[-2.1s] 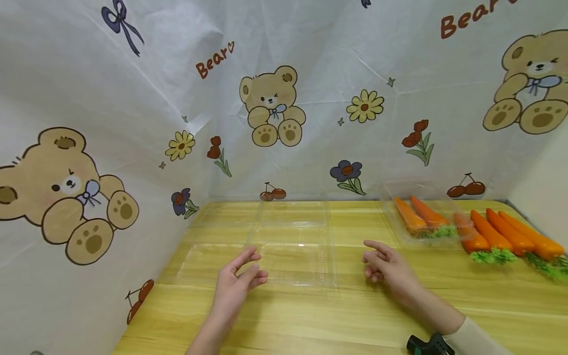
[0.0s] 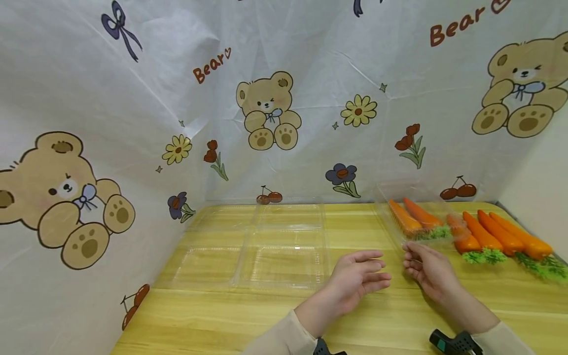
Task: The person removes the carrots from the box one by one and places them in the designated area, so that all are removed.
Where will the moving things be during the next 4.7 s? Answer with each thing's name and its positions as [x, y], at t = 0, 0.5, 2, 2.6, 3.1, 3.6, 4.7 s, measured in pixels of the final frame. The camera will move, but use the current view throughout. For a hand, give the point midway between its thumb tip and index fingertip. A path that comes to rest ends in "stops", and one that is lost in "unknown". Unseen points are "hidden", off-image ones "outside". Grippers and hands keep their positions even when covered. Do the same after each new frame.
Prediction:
clear plastic clamshell box: [419, 216] [414, 219] [402, 232] [401, 236] stops
dark orange carrot: [423, 216] [417, 217] [397, 224] [395, 227] [394, 230] [391, 230] [389, 233]
light orange carrot: [406, 219] [401, 221] [390, 236] [391, 242] [393, 246] stops
left hand: [389, 261] [392, 257] [381, 243] [367, 243] [359, 243] [360, 245] [355, 247]
right hand: [411, 245] [413, 249] [439, 269] [455, 271] [463, 271] [461, 268] [463, 276]

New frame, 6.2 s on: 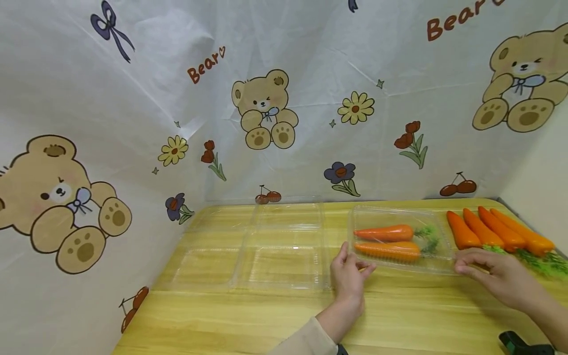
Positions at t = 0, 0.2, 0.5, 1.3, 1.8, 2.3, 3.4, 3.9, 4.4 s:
left hand: [356, 249] [356, 249] [356, 250] [356, 250] [354, 249] [354, 251] [359, 259] stops
right hand: [461, 271] [460, 270] [461, 268] [460, 267] [469, 258] [472, 249] [468, 188] [464, 172] [451, 172]

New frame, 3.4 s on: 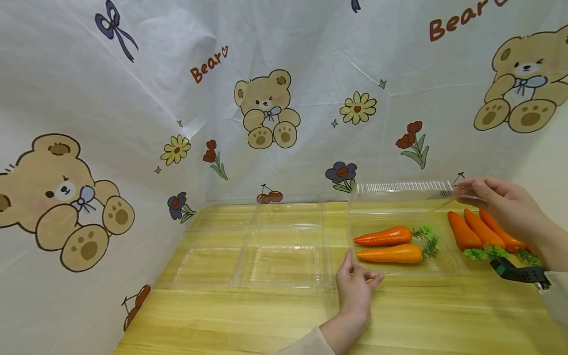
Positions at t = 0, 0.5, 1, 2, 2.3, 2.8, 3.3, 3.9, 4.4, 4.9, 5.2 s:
right hand: [470, 188] [466, 172] [453, 172] [435, 198] [435, 202] [429, 196] [416, 209] [404, 224] [400, 231] [396, 242] [395, 245]

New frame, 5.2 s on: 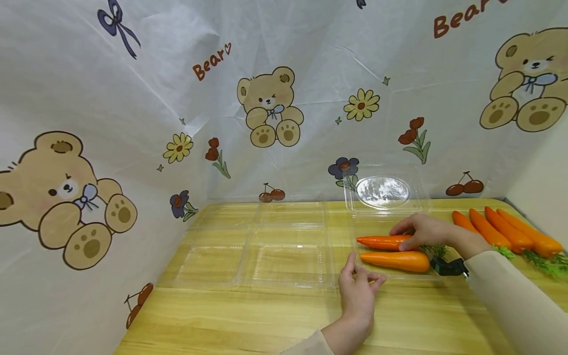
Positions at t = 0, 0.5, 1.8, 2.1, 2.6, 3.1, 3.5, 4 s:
dark orange carrot: [390, 243] [391, 244] [397, 216] [407, 218] [430, 223] [458, 238] [471, 251] [482, 266]
right hand: [399, 245] [398, 247] [406, 219] [414, 219] [438, 224] [466, 238] [483, 250] [491, 265]

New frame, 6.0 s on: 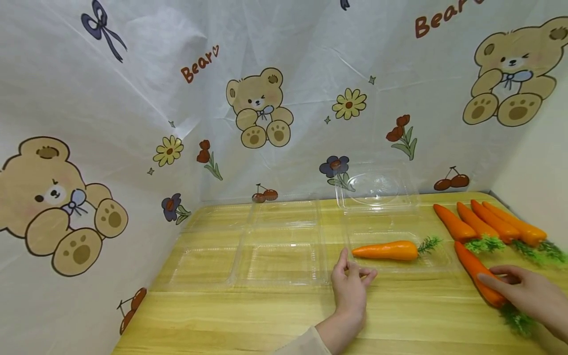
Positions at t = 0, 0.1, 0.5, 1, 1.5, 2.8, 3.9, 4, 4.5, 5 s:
light orange carrot: [390, 250] [390, 250] [390, 250] [390, 250] [390, 250] [390, 250] [388, 254] [388, 254] [388, 250] [393, 239]

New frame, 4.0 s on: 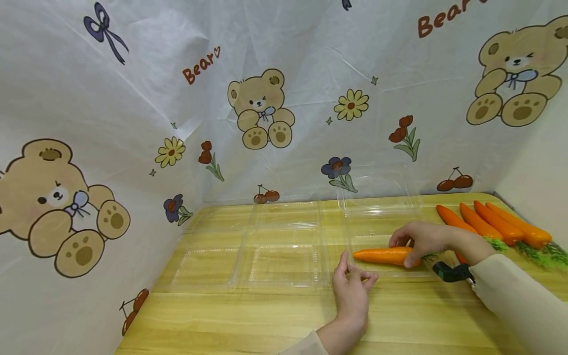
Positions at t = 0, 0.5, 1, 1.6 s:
light orange carrot: [390, 256] [391, 252] [396, 241] [412, 236]
right hand: [403, 260] [402, 257] [405, 245] [420, 240]

